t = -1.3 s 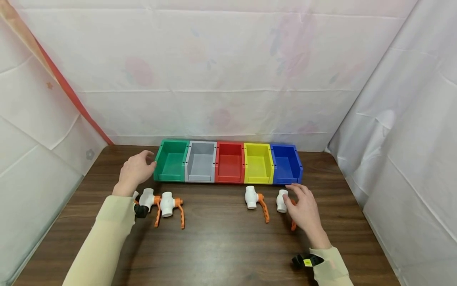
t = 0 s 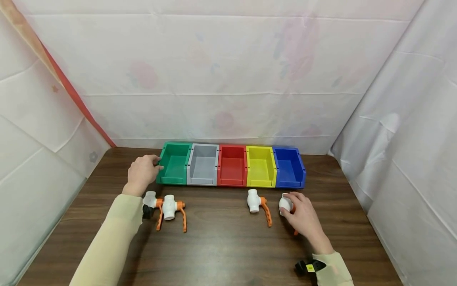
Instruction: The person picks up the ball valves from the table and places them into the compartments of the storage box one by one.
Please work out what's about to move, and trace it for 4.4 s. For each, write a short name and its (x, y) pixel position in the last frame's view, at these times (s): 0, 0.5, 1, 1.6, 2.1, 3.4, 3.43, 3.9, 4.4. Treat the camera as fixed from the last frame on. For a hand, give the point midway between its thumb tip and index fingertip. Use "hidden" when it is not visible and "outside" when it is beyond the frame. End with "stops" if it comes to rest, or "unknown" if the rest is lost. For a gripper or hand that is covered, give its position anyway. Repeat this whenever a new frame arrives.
white ball valve with orange handle: (287, 204) (287, 204) (286, 204) (286, 204) (286, 204) (292, 195) (292, 194) (293, 190) (295, 185)
right hand: (277, 203) (277, 206) (278, 207) (277, 206) (277, 205) (283, 195) (283, 195) (285, 190) (287, 185)

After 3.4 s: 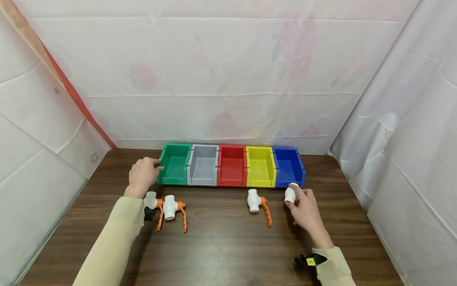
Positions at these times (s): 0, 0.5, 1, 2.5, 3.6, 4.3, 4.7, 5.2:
white ball valve with orange handle: (292, 194) (293, 189) (295, 184) (294, 168) (295, 162) (291, 159) stops
right hand: (283, 194) (284, 189) (286, 184) (286, 169) (286, 164) (283, 162) stops

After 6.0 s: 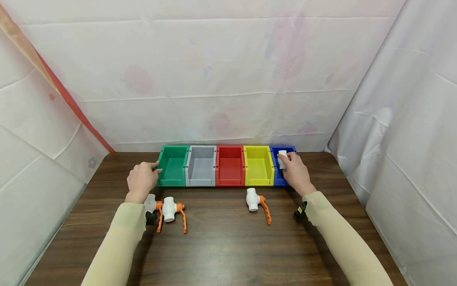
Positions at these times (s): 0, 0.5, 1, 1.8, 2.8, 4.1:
right hand: (276, 161) (274, 162) (273, 162) (274, 161) (273, 160) (254, 180)

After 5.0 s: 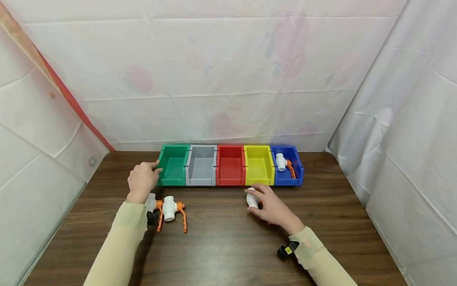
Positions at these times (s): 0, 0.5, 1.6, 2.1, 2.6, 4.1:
white ball valve with orange handle: (254, 200) (254, 199) (254, 199) (254, 198) (256, 189) (257, 165)
right hand: (241, 201) (242, 203) (242, 204) (242, 203) (246, 195) (247, 170)

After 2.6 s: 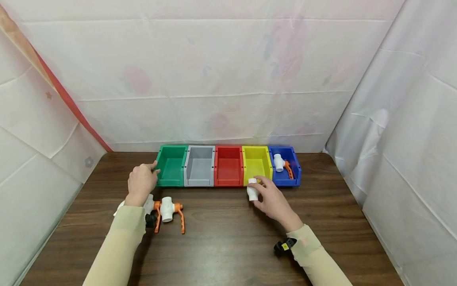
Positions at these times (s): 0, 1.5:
white ball valve with orange handle: (254, 190) (255, 166)
right hand: (244, 195) (246, 170)

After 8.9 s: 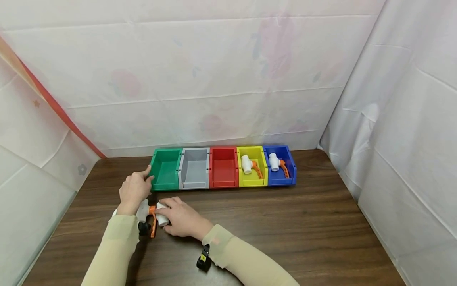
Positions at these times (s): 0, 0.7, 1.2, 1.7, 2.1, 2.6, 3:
white ball valve with orange handle: (164, 213) (164, 214) (170, 214) (179, 206) (187, 197) (198, 182) (208, 170)
right hand: (151, 220) (154, 218) (158, 219) (167, 212) (175, 202) (187, 186) (197, 175)

